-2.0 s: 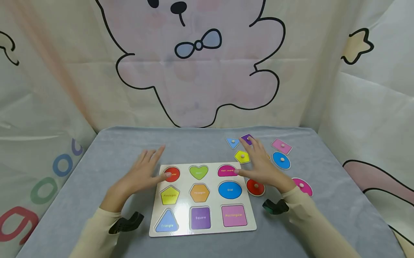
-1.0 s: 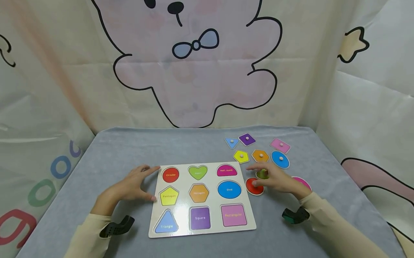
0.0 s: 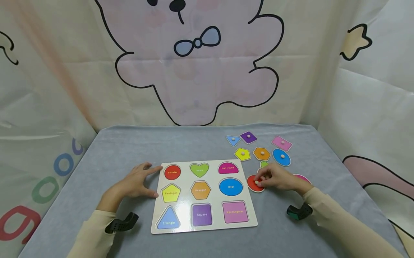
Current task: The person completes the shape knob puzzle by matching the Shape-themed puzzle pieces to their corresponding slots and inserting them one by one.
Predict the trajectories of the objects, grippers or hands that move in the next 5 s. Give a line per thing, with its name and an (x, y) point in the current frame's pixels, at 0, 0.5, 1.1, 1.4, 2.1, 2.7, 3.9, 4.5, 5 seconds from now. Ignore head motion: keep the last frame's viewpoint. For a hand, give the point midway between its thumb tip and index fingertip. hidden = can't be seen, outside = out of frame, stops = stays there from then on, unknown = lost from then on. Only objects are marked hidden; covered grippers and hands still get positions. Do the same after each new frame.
red circle puzzle piece: (256, 183) (254, 177) (235, 171) (227, 170) (202, 168) (187, 169) (171, 171) stops
right hand: (260, 184) (258, 178) (238, 172) (230, 171) (205, 169) (189, 170) (172, 173) (173, 172) (182, 172)

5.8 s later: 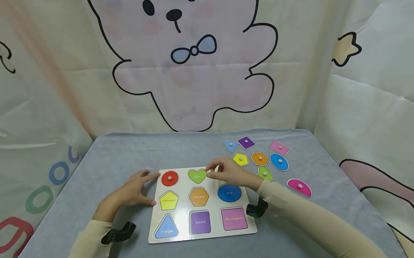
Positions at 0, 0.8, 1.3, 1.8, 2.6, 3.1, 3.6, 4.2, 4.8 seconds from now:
green heart puzzle piece: (264, 174) (264, 174) (264, 175) (264, 176) (254, 169) (236, 167) (229, 167) (219, 166) (208, 169)
right hand: (208, 175) (247, 166) (266, 173) (268, 175) (259, 169) (242, 168) (233, 168) (224, 167) (211, 171)

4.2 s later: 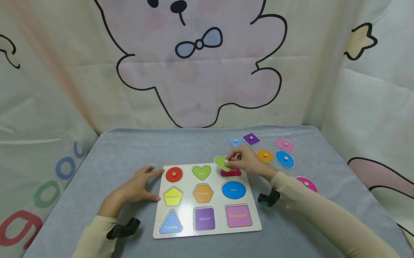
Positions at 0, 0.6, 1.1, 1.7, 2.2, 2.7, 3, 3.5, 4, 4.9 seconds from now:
green heart puzzle piece: (224, 163) (212, 167) (202, 171) stops
right hand: (229, 164) (216, 168) (207, 171) (204, 173) (204, 174) (204, 173) (204, 174) (205, 173) (209, 171) (214, 168)

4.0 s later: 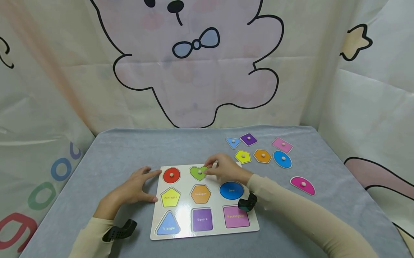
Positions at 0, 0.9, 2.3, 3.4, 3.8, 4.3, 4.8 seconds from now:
right hand: (207, 172) (211, 168) (246, 169) (275, 169) (285, 171) (298, 175) (305, 184)

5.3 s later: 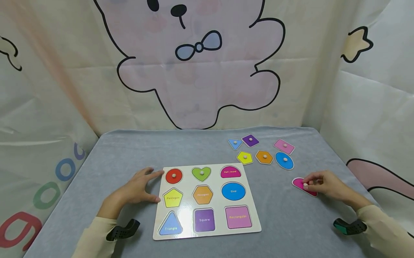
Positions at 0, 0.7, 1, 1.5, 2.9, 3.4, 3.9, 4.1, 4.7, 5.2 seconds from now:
magenta semicircle puzzle piece: (305, 186) (302, 185) (298, 180) (290, 177) (259, 169) (250, 168) (241, 168) (238, 168) (231, 170) (230, 172)
right hand: (307, 187) (305, 187) (302, 182) (293, 179) (262, 171) (253, 170) (245, 170) (242, 169) (234, 171) (233, 173)

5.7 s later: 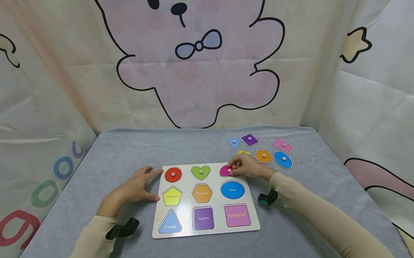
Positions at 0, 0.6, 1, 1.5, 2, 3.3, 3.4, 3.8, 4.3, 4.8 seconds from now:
yellow pentagon puzzle piece: (244, 155) (244, 155) (244, 155) (244, 155) (244, 156) (241, 152) (240, 152) (232, 155) (224, 159) (216, 165)
right hand: (231, 172) (233, 165) (236, 162) (245, 156) (248, 156) (245, 152) (244, 152) (236, 155) (227, 161) (218, 166)

